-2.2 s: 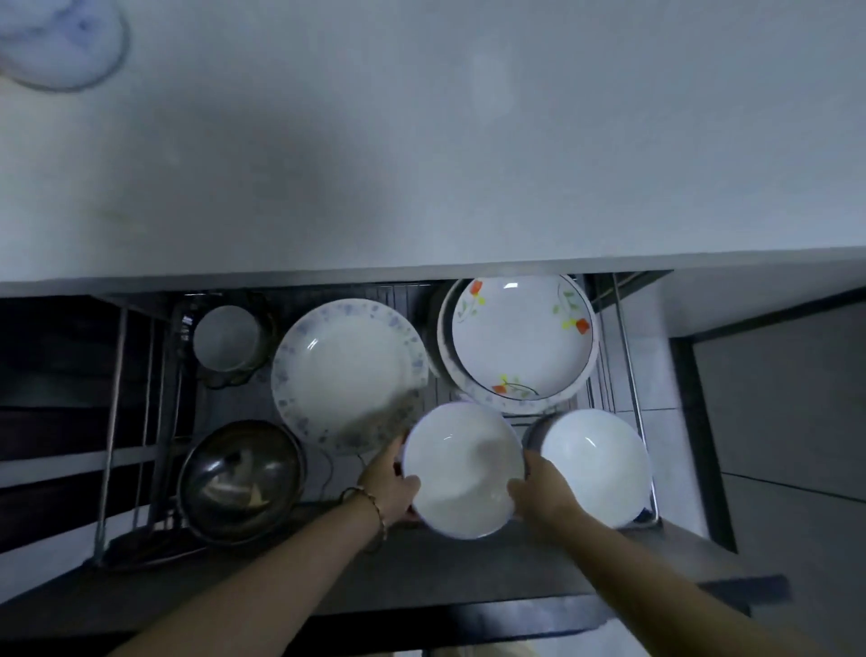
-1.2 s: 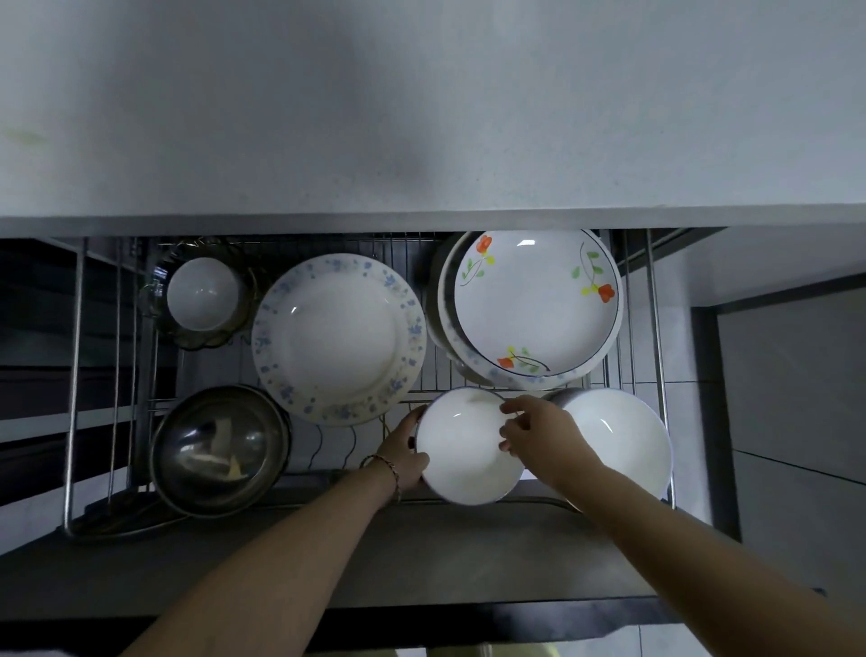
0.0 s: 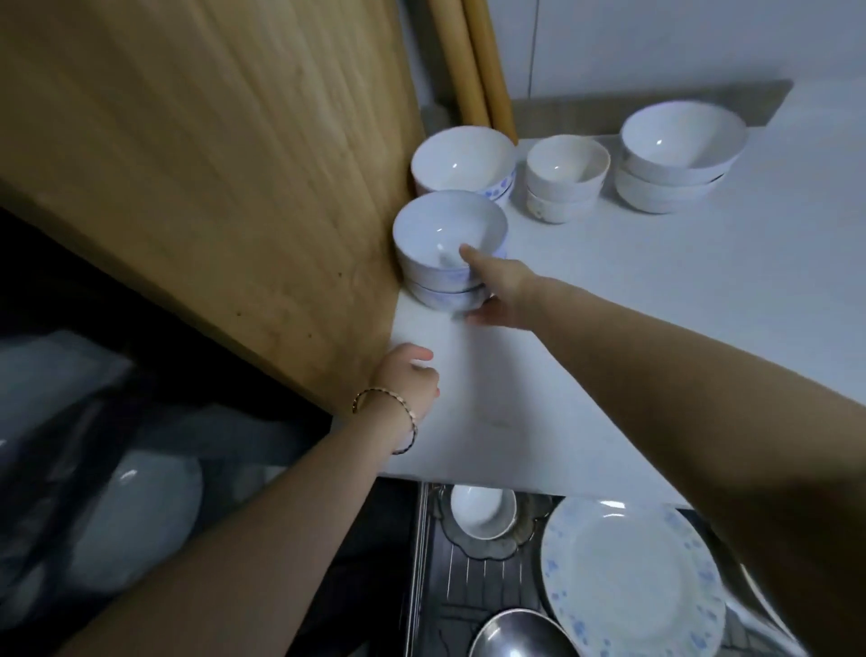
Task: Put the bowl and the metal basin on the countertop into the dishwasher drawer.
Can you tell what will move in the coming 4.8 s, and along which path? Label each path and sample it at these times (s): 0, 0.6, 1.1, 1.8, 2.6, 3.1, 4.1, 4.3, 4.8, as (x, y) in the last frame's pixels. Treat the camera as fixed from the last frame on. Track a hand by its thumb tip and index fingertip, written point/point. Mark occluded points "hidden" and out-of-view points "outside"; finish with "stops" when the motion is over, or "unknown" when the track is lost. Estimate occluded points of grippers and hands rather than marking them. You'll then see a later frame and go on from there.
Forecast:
stack of pale blue floral bowls: (451, 248) (547, 432) outside outside outside stops
stack of white bowls with blue flower print: (464, 163) (464, 163) (464, 163) (464, 163) (464, 163) (464, 163) (462, 176) (478, 210) (811, 547)
left hand: (427, 378)/(431, 358) (516, 441)/(497, 431) outside/(498, 641) outside/(454, 632) outside/(469, 638) (482, 628)/(464, 596) (428, 262)/(424, 252) (436, 244)/(427, 248) (726, 585)/(696, 512)
right hand: (451, 250)/(470, 272) (613, 466)/(584, 431) outside/(588, 639) outside/(577, 656) outside/(569, 639) outside/(577, 640) (473, 198)/(477, 205) (500, 231)/(498, 233) outside/(843, 536)

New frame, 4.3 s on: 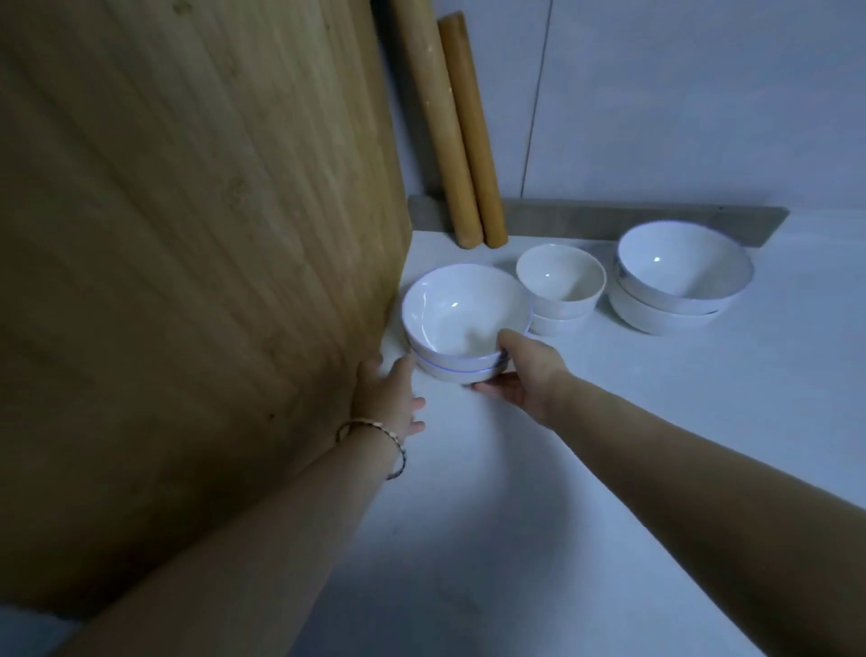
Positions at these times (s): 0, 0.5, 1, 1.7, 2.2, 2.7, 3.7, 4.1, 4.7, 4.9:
stack of white bowls with blue flower print: (465, 321) outside outside outside outside stops
stack of small white bowls: (559, 287) (559, 287) (559, 287) (559, 287) (559, 287) (559, 287) outside outside outside outside
left hand: (414, 358)/(404, 356) outside outside outside outside (455, 423)/(472, 419) outside outside outside outside
right hand: (490, 347)/(487, 349) outside outside outside outside (573, 299)/(585, 330) outside outside outside outside

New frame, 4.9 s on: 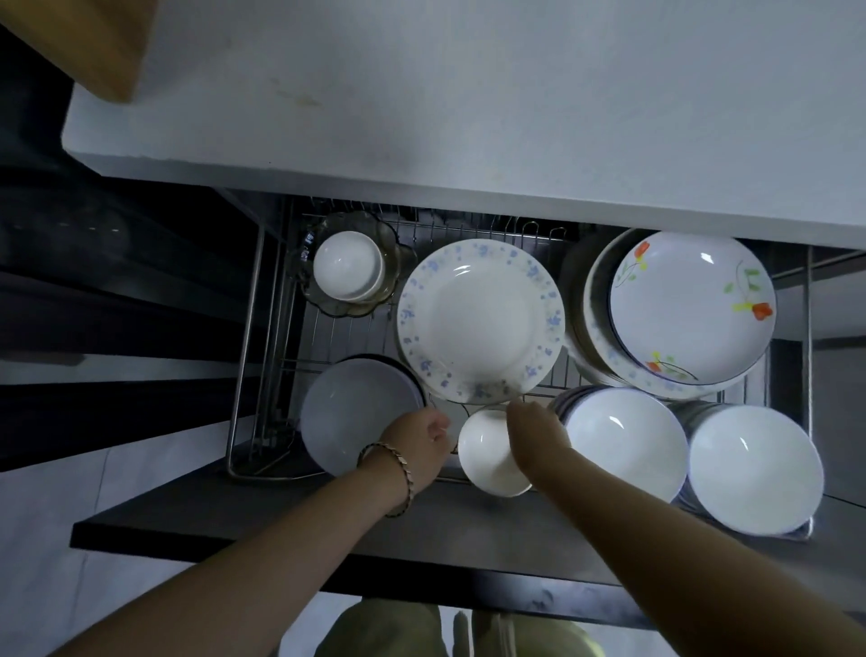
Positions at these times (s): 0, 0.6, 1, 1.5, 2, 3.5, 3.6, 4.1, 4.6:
stack of white blue-rimmed bowls: outside outside outside outside outside (644, 380) (645, 428) (612, 448) (604, 441)
left hand: (441, 435)/(445, 420) (430, 427)/(435, 421) (434, 412)/(443, 407) (456, 33)/(470, 38) outside (608, 418)/(617, 346) (604, 452)/(606, 388) (588, 453)/(584, 408) (576, 455)/(581, 413)
right hand: (516, 435)/(517, 412) (526, 415)/(521, 407) (520, 403)/(517, 391) outside/(580, 5) outside (833, 445)/(806, 459) (794, 489)/(802, 517) (699, 501)/(686, 492) (693, 483)/(687, 484)

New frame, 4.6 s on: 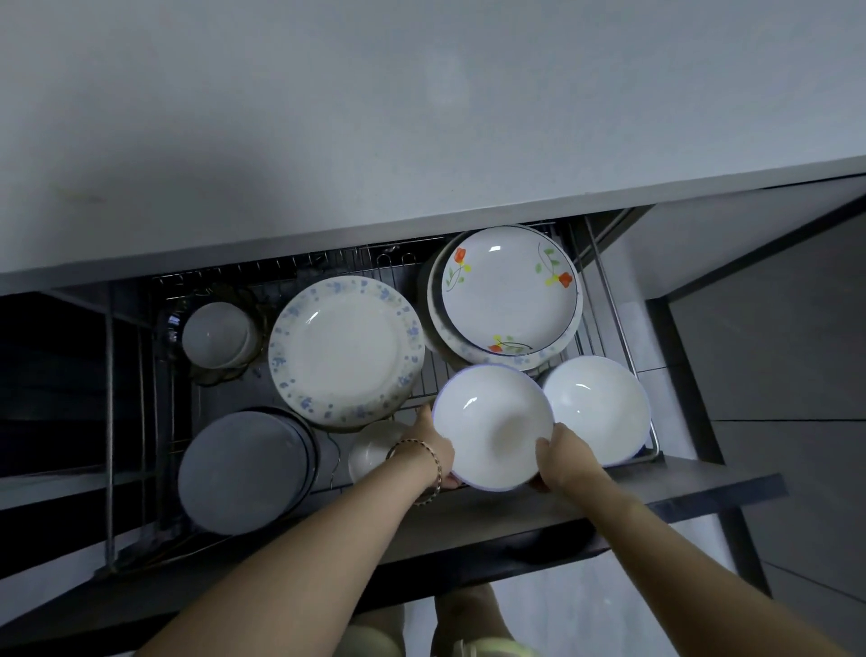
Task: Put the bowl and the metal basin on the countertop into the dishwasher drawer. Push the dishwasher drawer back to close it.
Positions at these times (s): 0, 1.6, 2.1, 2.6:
stack of white blue-rimmed bowls: (492, 427) (469, 323) (469, 323) hidden
dishwasher drawer with wire rack: (386, 409) (396, 409) (369, 331) (356, 263)
right hand: (543, 436)/(547, 439) (550, 500)/(540, 499) (519, 358)/(510, 370) (483, 257)/(475, 257)

